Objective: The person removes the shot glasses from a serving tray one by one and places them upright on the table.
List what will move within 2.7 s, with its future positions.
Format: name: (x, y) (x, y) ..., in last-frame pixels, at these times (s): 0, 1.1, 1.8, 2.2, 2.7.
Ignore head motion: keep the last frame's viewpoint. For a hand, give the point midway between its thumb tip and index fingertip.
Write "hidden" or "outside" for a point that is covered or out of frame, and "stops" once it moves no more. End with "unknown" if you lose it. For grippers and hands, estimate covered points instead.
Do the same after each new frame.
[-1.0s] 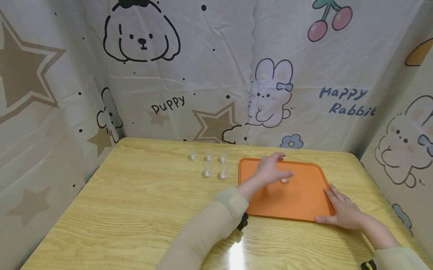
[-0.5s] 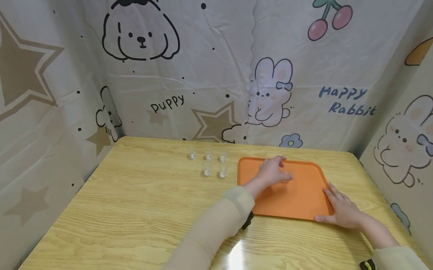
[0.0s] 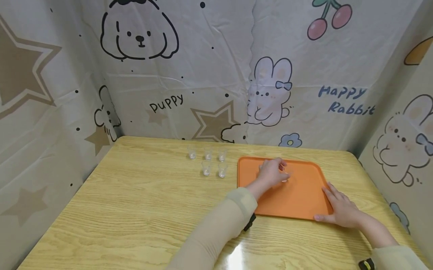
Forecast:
clear shot glass: (284, 174) (272, 157) (219, 146) (187, 155) (189, 167)
left hand: (286, 170) (273, 152) (220, 142) (194, 150) (191, 160)

